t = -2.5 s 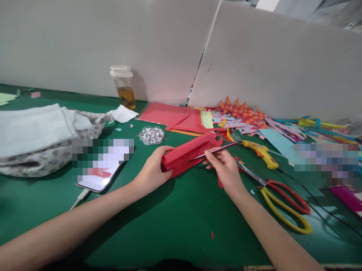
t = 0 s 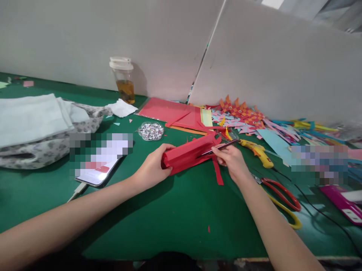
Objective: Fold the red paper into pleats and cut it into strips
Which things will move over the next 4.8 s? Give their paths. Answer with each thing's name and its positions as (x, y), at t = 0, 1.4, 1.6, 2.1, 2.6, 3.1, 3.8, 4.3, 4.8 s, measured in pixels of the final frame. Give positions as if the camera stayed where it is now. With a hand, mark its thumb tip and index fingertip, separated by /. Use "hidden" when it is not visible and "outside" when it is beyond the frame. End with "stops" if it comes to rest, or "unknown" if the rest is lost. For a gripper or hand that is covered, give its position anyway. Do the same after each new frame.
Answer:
maroon craft knife: (221, 148) (221, 146) (228, 146) (240, 144) (202, 153) (233, 145) (234, 145) (222, 147) (217, 148)
left hand: (168, 168)/(177, 150) (168, 168)/(177, 150) (168, 168)/(177, 150) (168, 168)/(177, 150) (169, 168)/(177, 150) (168, 168)/(176, 150) (163, 163)/(172, 148) (161, 162)/(168, 147) (164, 161)/(167, 147)
right hand: (211, 148)/(216, 149) (212, 147)/(219, 148) (219, 145)/(227, 147) (229, 142)/(238, 145) (194, 154)/(201, 154) (223, 145)/(233, 145) (223, 145)/(233, 145) (214, 146)/(221, 149) (208, 147)/(215, 149)

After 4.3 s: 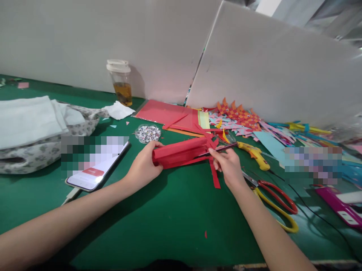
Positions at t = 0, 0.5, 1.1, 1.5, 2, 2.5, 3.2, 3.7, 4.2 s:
maroon craft knife: (218, 150) (213, 151) (208, 152) (208, 153) (206, 153) (210, 152) (211, 153) (206, 155) (205, 155)
left hand: (157, 165)/(164, 150) (160, 164)/(164, 150) (165, 165)/(166, 150) stops
right hand: (210, 148)/(218, 151) (204, 149)/(211, 152) (199, 153)/(207, 153) (199, 153)/(207, 153) (200, 152)/(207, 153) (200, 152)/(208, 153) (202, 152)/(209, 153) (197, 156)/(203, 156) (196, 156)/(203, 157)

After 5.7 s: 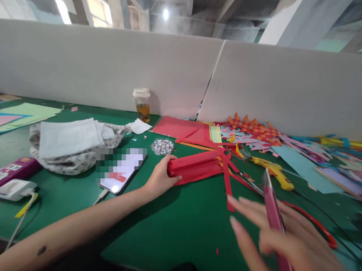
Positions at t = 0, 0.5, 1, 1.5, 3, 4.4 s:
pleated red paper: (196, 166) (195, 168) (195, 168) (196, 169) (192, 166) (191, 161)
maroon craft knife: (274, 215) (244, 183) (268, 183) (298, 183) (233, 170) (208, 170)
left hand: (178, 177)/(178, 163) (178, 177)/(177, 163) (178, 177)/(178, 163) (178, 177)/(178, 163) (177, 176)/(176, 162) (181, 172)/(173, 158)
right hand: (227, 228)/(237, 237) (219, 173)/(231, 177) unknown

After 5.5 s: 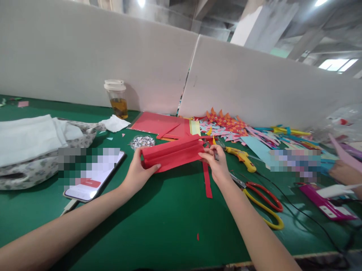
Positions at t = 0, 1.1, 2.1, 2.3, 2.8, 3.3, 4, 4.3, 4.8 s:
pleated red paper: (173, 153) (146, 151) (170, 149) (171, 150) (172, 151) (178, 142) (161, 159) (172, 149) (161, 153)
maroon craft knife: (215, 154) (183, 177) (195, 175) (199, 173) (201, 173) (206, 173) (206, 161) (212, 160) (204, 162)
left hand: (160, 163)/(151, 150) (166, 170)/(161, 161) (168, 170)/(165, 160) (169, 172)/(164, 160) (169, 171)/(161, 162) (165, 165)/(158, 160) (166, 167)/(173, 176) (170, 175)/(182, 189) (163, 177)/(177, 170)
right hand: (200, 152)/(210, 150) (166, 177)/(177, 157) (174, 167)/(179, 158) (172, 166)/(177, 155) (173, 166)/(179, 155) (181, 162)/(185, 152) (191, 155)/(198, 149) (197, 154)/(205, 149) (189, 159)/(195, 148)

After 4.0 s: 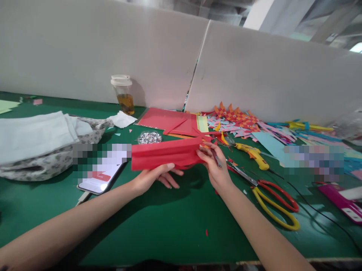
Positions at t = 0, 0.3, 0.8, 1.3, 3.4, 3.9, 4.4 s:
pleated red paper: (169, 154) (179, 145) (168, 148) (168, 155) (165, 159) stops
maroon craft knife: (215, 157) (221, 156) (214, 158) (207, 158) hidden hidden (248, 219)
left hand: (174, 163)/(181, 172) (179, 171)/(190, 185) (171, 172)/(186, 166) (169, 167)/(179, 161) (166, 168)/(176, 164) stops
right hand: (200, 151)/(206, 145) (206, 150)/(214, 145) (197, 155)/(204, 144) (197, 164)/(198, 144) unknown

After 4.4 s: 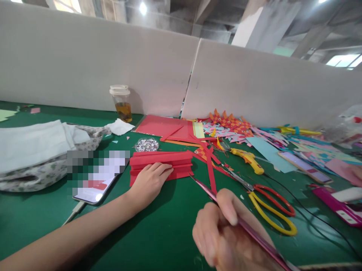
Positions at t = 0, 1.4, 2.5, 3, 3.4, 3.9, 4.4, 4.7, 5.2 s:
maroon craft knife: (240, 222) (211, 166) (211, 157) (210, 158) (210, 159) (209, 159) (212, 157) (213, 156) (209, 158)
right hand: (208, 211)/(209, 219) (193, 166)/(199, 155) (201, 156)/(204, 159) (197, 160)/(204, 164) (198, 159)/(203, 164) (197, 159)/(201, 163) (199, 158)/(203, 163) (202, 157)/(208, 161) (197, 158)/(202, 162)

